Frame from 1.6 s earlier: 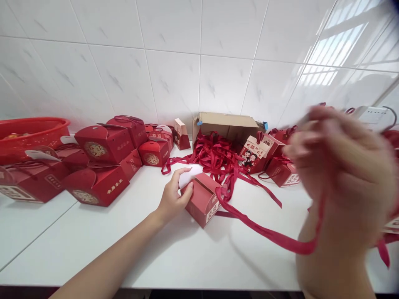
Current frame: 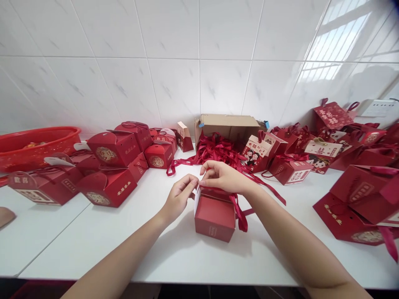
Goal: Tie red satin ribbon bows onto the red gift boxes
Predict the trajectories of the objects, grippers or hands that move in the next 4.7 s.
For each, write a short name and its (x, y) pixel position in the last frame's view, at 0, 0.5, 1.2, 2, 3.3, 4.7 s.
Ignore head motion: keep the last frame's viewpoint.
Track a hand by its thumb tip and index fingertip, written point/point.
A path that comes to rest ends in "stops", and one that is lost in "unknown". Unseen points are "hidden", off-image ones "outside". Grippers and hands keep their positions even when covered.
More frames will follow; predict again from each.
red gift box with white lettering: (215, 215) (216, 220) (218, 220) (211, 245) (213, 239) (215, 264)
red satin ribbon: (237, 208) (237, 206) (219, 189) (211, 213) (209, 216) (211, 217)
left hand: (198, 180)/(198, 190) (196, 190)/(195, 192) (198, 179)/(199, 187) (181, 212)/(159, 228) (177, 216)/(173, 227) (148, 207)/(159, 203)
right hand: (198, 186)/(202, 177) (197, 181)/(202, 178) (241, 207)/(238, 196) (249, 225)/(255, 223) (242, 227)/(235, 224) (278, 210)/(274, 206)

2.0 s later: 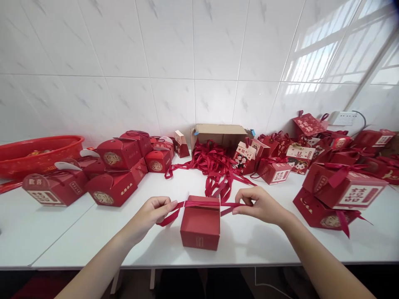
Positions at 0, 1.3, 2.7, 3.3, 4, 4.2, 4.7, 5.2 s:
red gift box with white lettering: (201, 223) (204, 224) (201, 229) (204, 242) stops
red satin ribbon: (203, 203) (202, 209) (202, 205) (203, 210) (201, 215) (204, 213) (203, 174) (199, 174)
left hand: (178, 203)/(160, 216) (175, 209)/(171, 220) (153, 197)/(160, 195) (172, 149)/(180, 148) (178, 137)/(188, 135) (195, 139)/(191, 120) (209, 169)/(206, 137) (198, 161)/(199, 151)
right hand: (232, 211)/(238, 211) (229, 217)/(224, 215) (253, 198)/(252, 196) (243, 151)/(243, 155) (243, 133)/(238, 141) (224, 135)/(223, 137) (213, 163)/(202, 168) (214, 172)/(199, 176)

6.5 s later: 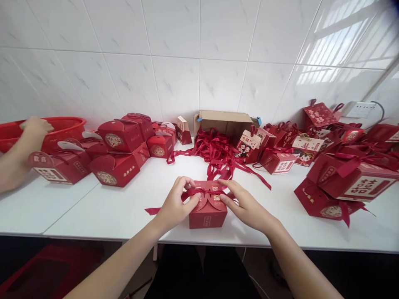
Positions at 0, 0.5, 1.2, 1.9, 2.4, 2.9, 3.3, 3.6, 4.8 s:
red satin ribbon: (206, 192) (205, 193) (204, 193) (224, 191) (216, 195) (214, 193) (211, 195) (213, 199) (210, 198)
left hand: (197, 193)/(195, 189) (200, 195)/(192, 199) (198, 194)/(178, 199) (221, 195)/(224, 195) (209, 180)/(213, 183) (205, 177)/(206, 183) (199, 186)/(201, 182) (197, 186)/(189, 186) (206, 187)/(206, 186)
right hand: (221, 195)/(216, 181) (220, 191)/(225, 204) (228, 185)/(225, 206) (227, 180)/(237, 193) (226, 189)/(226, 194) (212, 184)/(207, 177) (210, 187)/(207, 192) (210, 187)/(207, 192) (206, 191)/(205, 202)

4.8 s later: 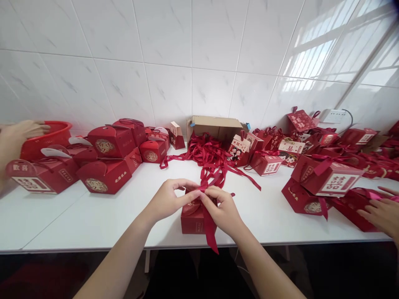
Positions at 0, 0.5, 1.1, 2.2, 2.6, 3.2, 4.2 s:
red gift box with white lettering: (198, 214) (198, 215) (198, 216) (198, 223) stops
left hand: (201, 190)/(201, 190) (196, 193)/(198, 196) (195, 193)/(197, 196) (196, 197)/(200, 199) (198, 199)/(203, 201) (195, 197)/(200, 200) (201, 203)/(198, 202)
right hand: (201, 195)/(199, 205) (202, 192)/(201, 191) (202, 196)/(199, 199) (210, 207)/(208, 211) (201, 192)/(204, 191) (209, 207)/(191, 204) (211, 210)/(194, 216)

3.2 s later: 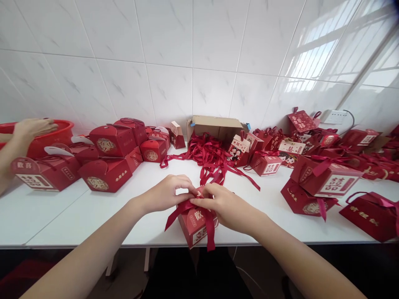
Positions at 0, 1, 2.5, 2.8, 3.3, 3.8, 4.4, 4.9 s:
left hand: (194, 196)/(199, 198) (199, 201)/(197, 201) (202, 196)/(197, 198) (204, 200)/(199, 200) (201, 205)/(199, 198) (207, 194)/(201, 201) (204, 200)/(197, 198) (206, 200)/(195, 203)
right hand: (208, 206)/(190, 203) (209, 208)/(192, 214) (213, 207)/(195, 213) (214, 198)/(206, 196) (209, 195)/(209, 195) (210, 189)/(214, 196) (215, 192)/(217, 199) (210, 193)/(206, 197)

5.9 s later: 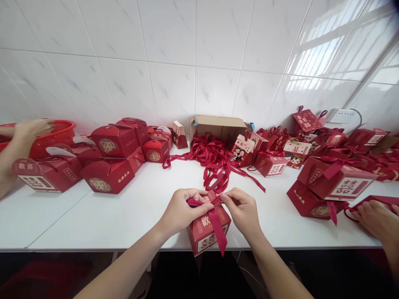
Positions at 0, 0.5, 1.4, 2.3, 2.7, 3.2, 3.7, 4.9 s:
red gift box with white lettering: (208, 228) (205, 233) (281, 139) (283, 146) stops
red satin ribbon: (211, 207) (208, 211) (294, 131) (286, 137) stops
shiny red gift box with gold emblem: (107, 175) (107, 175) (107, 175) (109, 175) (164, 191) (189, 203) (189, 202) (197, 210)
flat dark red stick: hidden (228, 197) (228, 197) (221, 198) (234, 192) (252, 187) stops
left hand: (213, 204)/(204, 210) (208, 206)/(198, 209) (186, 210)/(182, 206) (116, 178)/(79, 171) (154, 203)/(141, 180) (179, 220)/(171, 186) (174, 206)/(176, 183) (198, 197)/(203, 192)
right hand: (221, 193)/(220, 202) (227, 250)/(215, 193) (275, 143)/(304, 133) (225, 207)/(219, 202) (232, 198)/(228, 200) (220, 201)/(214, 195) (239, 172)/(239, 173) (213, 186)/(220, 194)

